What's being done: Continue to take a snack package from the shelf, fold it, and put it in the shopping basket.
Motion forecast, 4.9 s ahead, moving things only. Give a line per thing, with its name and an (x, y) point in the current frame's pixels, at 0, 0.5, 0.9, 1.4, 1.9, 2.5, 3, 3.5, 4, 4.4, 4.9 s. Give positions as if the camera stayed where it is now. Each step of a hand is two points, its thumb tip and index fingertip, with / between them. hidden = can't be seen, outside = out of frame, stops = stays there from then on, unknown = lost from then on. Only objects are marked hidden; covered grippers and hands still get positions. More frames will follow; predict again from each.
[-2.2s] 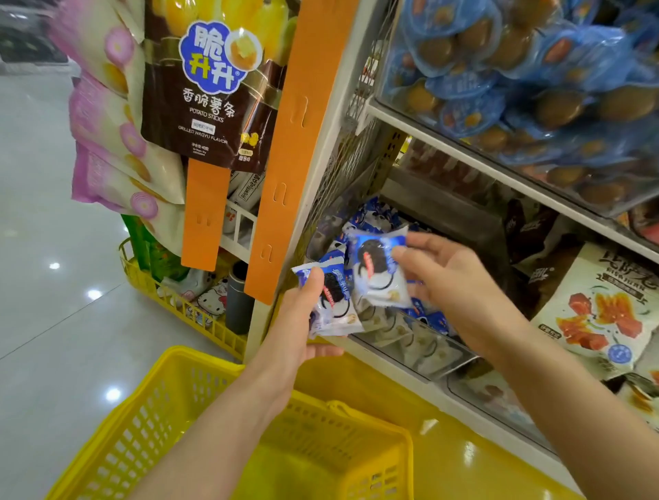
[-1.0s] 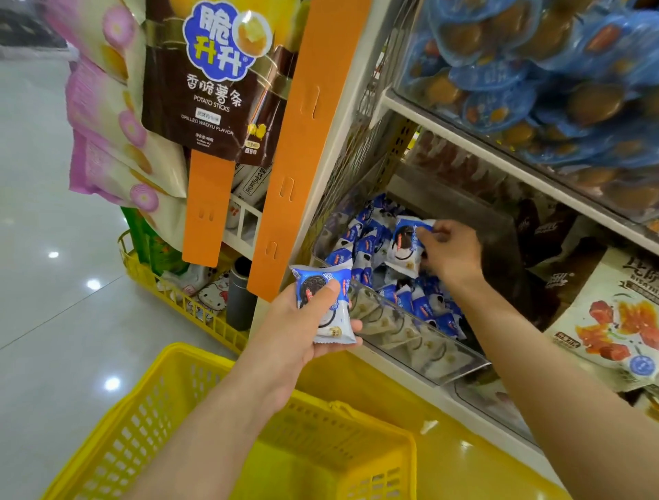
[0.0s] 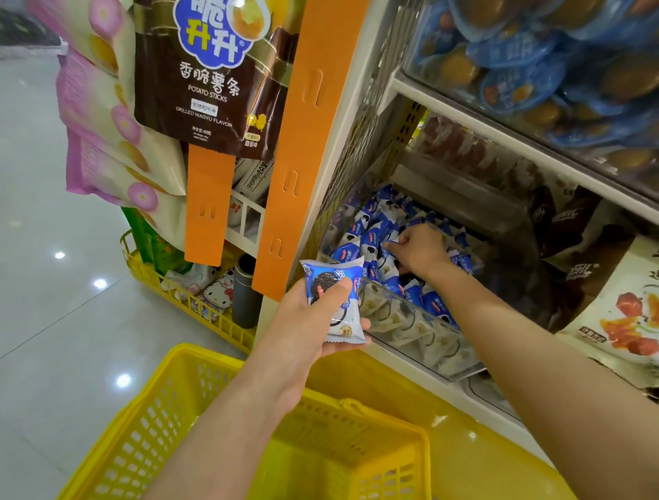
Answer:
blue and white cookie packet: (335, 300) (347, 315) (355, 367) (346, 404) (350, 413) (371, 384) (361, 416) (357, 424) (363, 414) (353, 373) (360, 367)
left hand: (351, 281)/(352, 271) (352, 294)/(354, 291) (365, 330)/(368, 328) (353, 342)/(362, 365) (357, 351)/(358, 375) (353, 371)/(353, 361) (352, 374)/(347, 400) (367, 388)/(353, 397) (354, 360)/(351, 377) (335, 346)/(358, 365) (348, 366)/(371, 358)
right hand: (386, 242)/(402, 253) (375, 261)/(361, 278) (364, 319)/(361, 335) (352, 363)/(358, 372) (359, 367)/(363, 370) (371, 373)/(371, 351) (356, 384)/(355, 362) (371, 370)/(361, 390) (366, 382)/(369, 379) (366, 392)/(367, 386) (397, 336)/(380, 336)

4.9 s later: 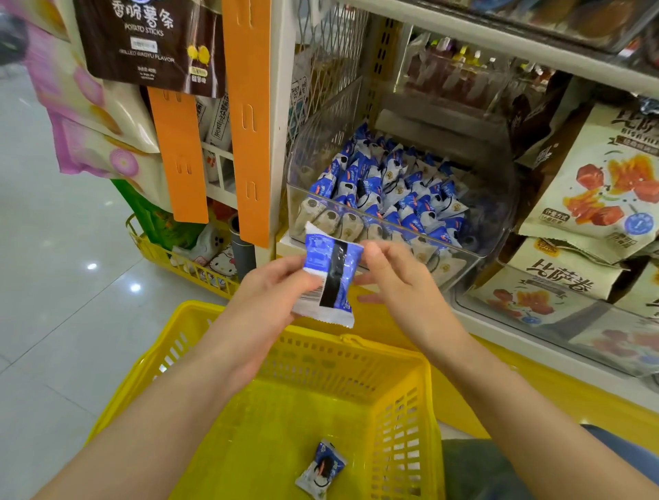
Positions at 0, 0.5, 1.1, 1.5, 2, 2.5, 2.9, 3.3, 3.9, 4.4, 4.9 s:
blue and white cookie packet: (329, 276) (328, 284) (329, 317) (331, 309) (333, 311) (323, 303) (332, 285) (337, 279) (331, 272) (329, 221) (319, 209)
left hand: (319, 277)/(339, 266) (341, 291)/(322, 267) (334, 288)/(327, 291) (321, 279)/(318, 282) (316, 285)/(320, 286) (308, 275)/(315, 272) (317, 294)/(322, 258) (318, 280)/(335, 247) (334, 273)/(344, 244) (328, 216)/(326, 204) (318, 204)/(311, 192)
right hand: (362, 244)/(349, 249) (337, 273)/(347, 284) (327, 288)/(332, 294) (318, 292)/(319, 274) (320, 297)/(317, 278) (306, 302)/(313, 274) (316, 291)/(316, 258) (329, 276)/(324, 251) (342, 259)/(342, 258) (395, 160)/(394, 167) (401, 198)/(414, 199)

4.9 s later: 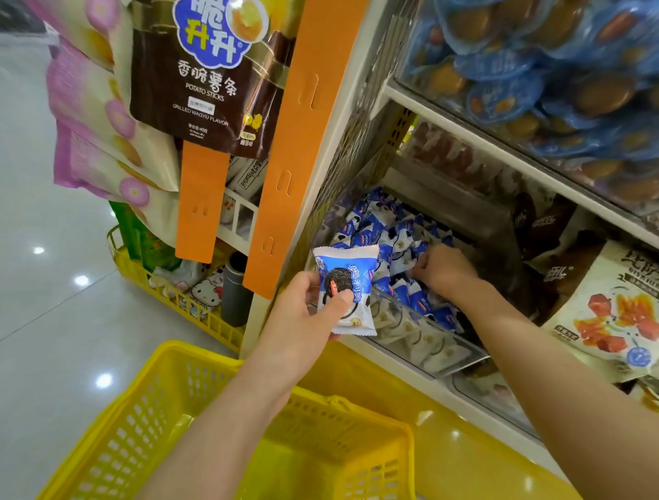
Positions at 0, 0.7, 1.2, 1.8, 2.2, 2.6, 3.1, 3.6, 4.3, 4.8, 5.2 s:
blue and white cookie packet: (346, 290) (326, 298) (354, 338) (326, 302) (333, 302) (332, 302) (350, 310) (347, 351) (349, 328) (349, 367) (364, 407)
blue and white cookie packet: (414, 263) (399, 270) (374, 296) (417, 254) (411, 274) (399, 270) hidden hidden hidden hidden hidden
left hand: (347, 285)/(339, 270) (326, 288)/(326, 288) (389, 341)/(375, 293) (351, 293)/(335, 272) (355, 295)/(340, 275) (355, 296)/(338, 274) (363, 303)/(361, 281) (348, 300)/(353, 325) (341, 314)/(333, 303) (347, 338)/(347, 362) (357, 351)/(357, 374)
right hand: (409, 269)/(420, 270) (417, 237)/(418, 242) (376, 284)/(364, 302) (427, 233)/(435, 254) (404, 258)/(421, 275) (389, 250)/(400, 275) (380, 257)/(370, 260) (354, 318)/(351, 320) (370, 342)/(361, 324) (350, 355)/(356, 329) (363, 365)/(367, 365)

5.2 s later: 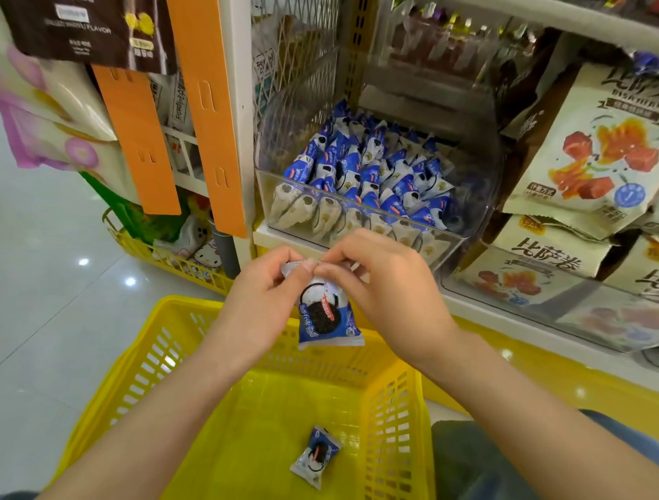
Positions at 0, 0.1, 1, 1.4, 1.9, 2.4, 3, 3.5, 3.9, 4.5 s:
blue and white cookie packet: (325, 307) (326, 307) (318, 278) (313, 286) (309, 293) (316, 276) (313, 245) (291, 234) (287, 215) (298, 203)
left hand: (312, 256)/(316, 278) (314, 257)/(319, 273) (313, 275)/(323, 247) (325, 274)/(315, 256) (298, 257)/(300, 272) (304, 273)/(314, 250) (304, 234)/(312, 225) (280, 209)/(298, 214) (292, 197)/(295, 192) (301, 194)/(298, 184)
right hand: (313, 264)/(323, 266) (317, 262)/(324, 266) (339, 250)/(328, 270) (322, 262)/(334, 282) (317, 262)/(327, 275) (307, 268)/(301, 247) (294, 265)/(315, 217) (315, 212)/(308, 215) (354, 158)/(347, 151) (399, 192)/(412, 195)

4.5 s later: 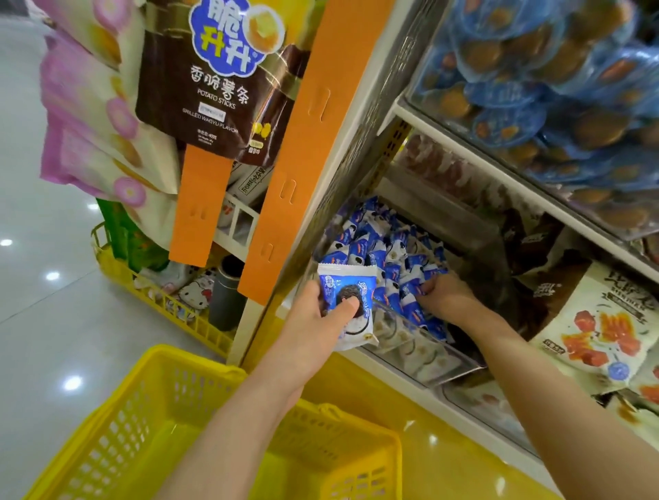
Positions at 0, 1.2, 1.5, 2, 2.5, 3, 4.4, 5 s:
blue and white cookie packet: (348, 304) (352, 323) (341, 311) (340, 308) (339, 306) (358, 342) (373, 348) (370, 403)
blue and white cookie packet: (417, 294) (379, 326) (439, 261) (426, 298) (415, 290) hidden hidden hidden
left hand: (353, 297)/(350, 286) (378, 307)/(372, 292) (352, 307)/(351, 290) (351, 299)/(345, 285) (346, 294)/(340, 279) (359, 305)/(371, 313) (370, 360)/(358, 325) (371, 354)/(372, 367)
right hand: (414, 294)/(422, 297) (370, 333)/(368, 327) (440, 261)/(450, 257) (412, 295)/(427, 300) (400, 280)/(404, 290) (368, 307)/(363, 295) (391, 347)/(389, 342) (370, 359)/(373, 362)

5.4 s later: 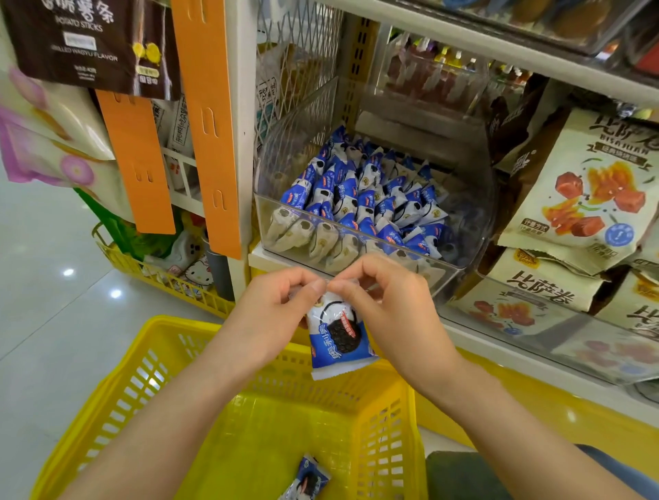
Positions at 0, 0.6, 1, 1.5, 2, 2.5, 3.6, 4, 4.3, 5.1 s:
blue and white cookie packet: (338, 332) (320, 263) (325, 271) (323, 283) (323, 304) (323, 302) (322, 279) (319, 251) (316, 217) (303, 209)
left hand: (323, 279)/(337, 296) (291, 245)/(341, 276) (311, 266)/(334, 260) (336, 283)/(318, 264) (317, 278)/(320, 275) (301, 269)/(311, 277) (303, 256)/(329, 278) (328, 250)/(331, 231) (322, 218)/(319, 200) (305, 206)/(300, 190)
right hand: (326, 279)/(330, 289) (337, 274)/(336, 276) (358, 255)/(355, 244) (337, 274)/(337, 284) (325, 284)/(330, 291) (314, 287)/(314, 272) (323, 263)/(324, 249) (342, 232)/(337, 249) (389, 172)/(376, 189) (411, 220)/(421, 222)

